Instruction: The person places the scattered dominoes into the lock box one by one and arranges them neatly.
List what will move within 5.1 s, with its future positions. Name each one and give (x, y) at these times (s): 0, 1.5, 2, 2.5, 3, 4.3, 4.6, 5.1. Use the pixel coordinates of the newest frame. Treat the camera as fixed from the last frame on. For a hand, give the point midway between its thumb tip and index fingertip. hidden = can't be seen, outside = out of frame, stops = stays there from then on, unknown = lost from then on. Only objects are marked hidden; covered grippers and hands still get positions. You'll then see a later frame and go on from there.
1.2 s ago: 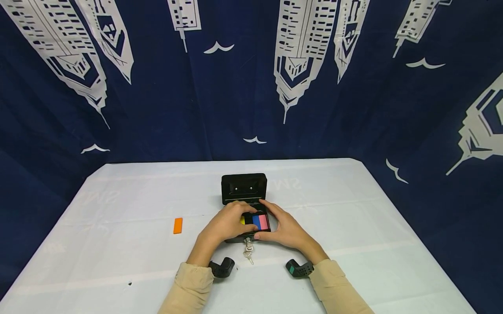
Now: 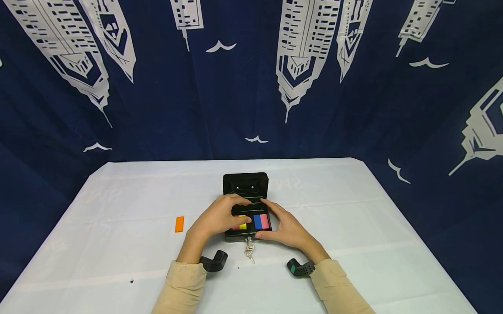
left hand: (255, 212) (218, 201) (208, 204) (196, 207) (191, 215) (188, 226) (188, 224) (192, 221)

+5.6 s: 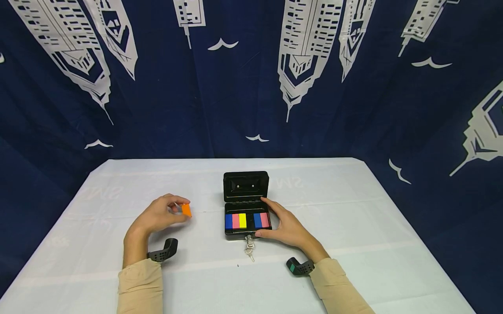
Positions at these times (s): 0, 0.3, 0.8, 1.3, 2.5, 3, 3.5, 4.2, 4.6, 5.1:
orange domino: (186, 210) (190, 204) (197, 200) (208, 199) (231, 201) (240, 204) (247, 210) (252, 216) stops
left hand: (195, 211) (199, 205) (205, 201) (216, 199) (240, 201) (248, 205) (254, 211) (259, 217) (258, 220) (258, 221)

